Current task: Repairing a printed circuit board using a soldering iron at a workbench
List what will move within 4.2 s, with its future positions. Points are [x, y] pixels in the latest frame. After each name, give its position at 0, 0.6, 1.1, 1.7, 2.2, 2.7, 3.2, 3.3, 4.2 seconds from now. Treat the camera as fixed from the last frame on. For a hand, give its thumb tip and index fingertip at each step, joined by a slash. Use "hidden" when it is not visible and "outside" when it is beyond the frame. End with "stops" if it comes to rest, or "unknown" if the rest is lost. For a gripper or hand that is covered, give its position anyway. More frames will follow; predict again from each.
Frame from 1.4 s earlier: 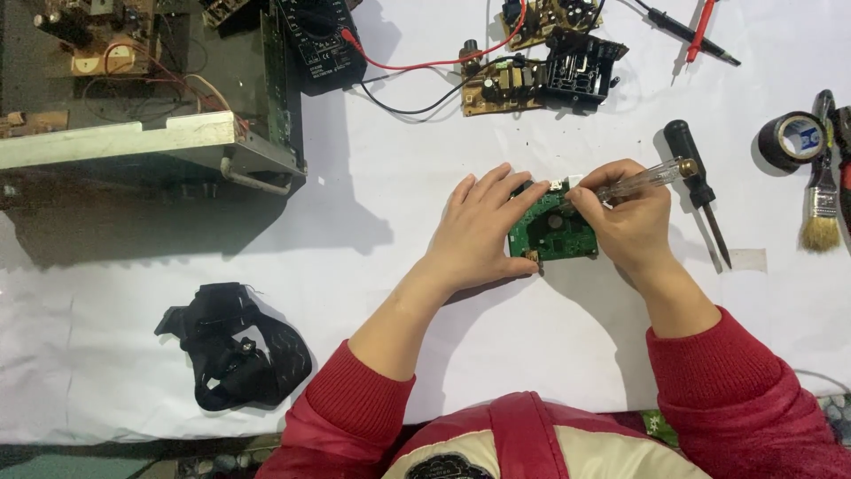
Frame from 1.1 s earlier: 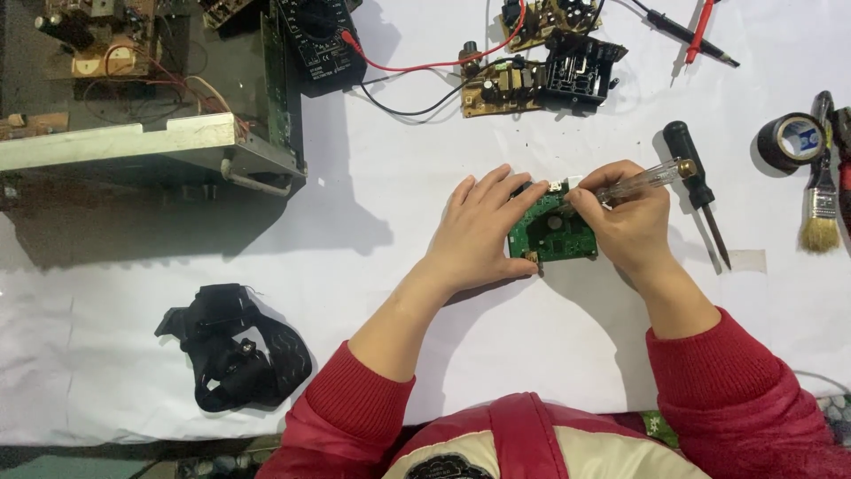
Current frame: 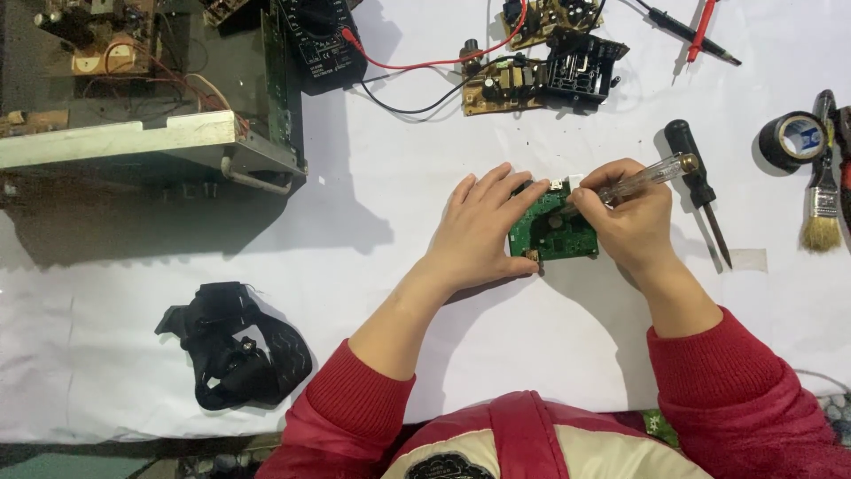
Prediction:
clear-handled tester screwdriver with brass cap: [628, 186] [627, 186] [632, 184] [638, 184] [638, 185] [645, 184] [646, 185] [646, 185] [621, 201]
right hand: [574, 186]/[586, 187] [572, 190]/[583, 188] [577, 179]/[591, 180] [578, 174]/[595, 174] [578, 177]/[594, 178] [584, 178]/[597, 178] [589, 178]/[602, 177] [590, 177]/[603, 177] [576, 187]/[579, 189]

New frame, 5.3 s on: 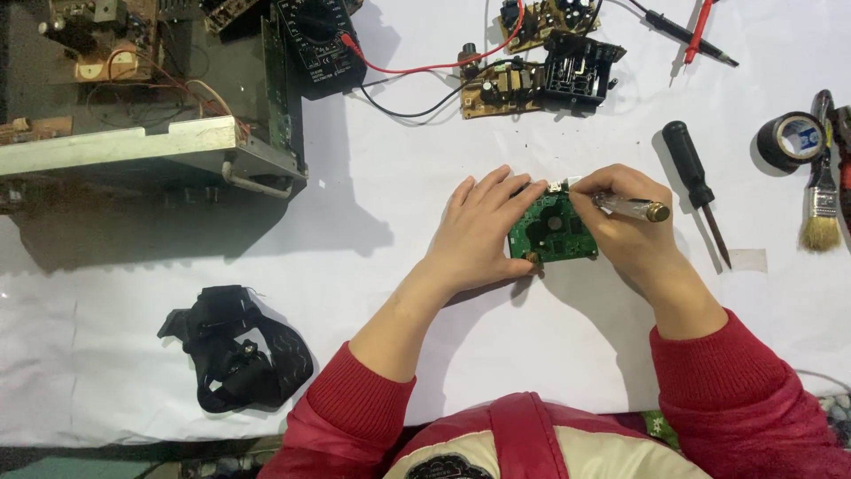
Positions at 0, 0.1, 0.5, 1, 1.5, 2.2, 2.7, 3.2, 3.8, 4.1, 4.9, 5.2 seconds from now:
clear-handled tester screwdriver with brass cap: [617, 204] [616, 204] [615, 209] [612, 214] [610, 217] [614, 214] [634, 201] [635, 193] [630, 187] [632, 172] [626, 180] [635, 178]

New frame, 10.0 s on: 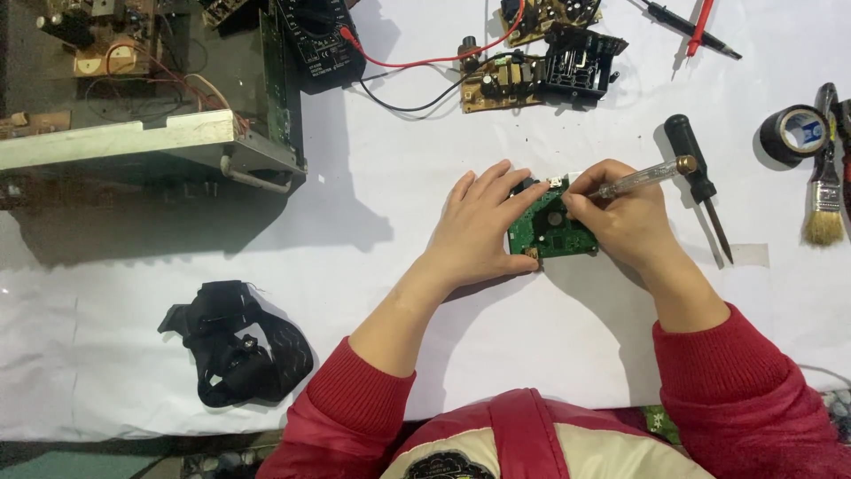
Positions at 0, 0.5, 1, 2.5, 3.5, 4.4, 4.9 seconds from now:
clear-handled tester screwdriver with brass cap: [625, 184] [624, 184] [624, 183] [625, 180] [631, 170] [653, 169] [650, 168]
right hand: [568, 201]/[572, 194] [564, 200]/[571, 195] [566, 199]/[571, 194] [567, 204]/[572, 197] [575, 191]/[581, 188] [591, 190]/[609, 187] [591, 197]/[607, 191]

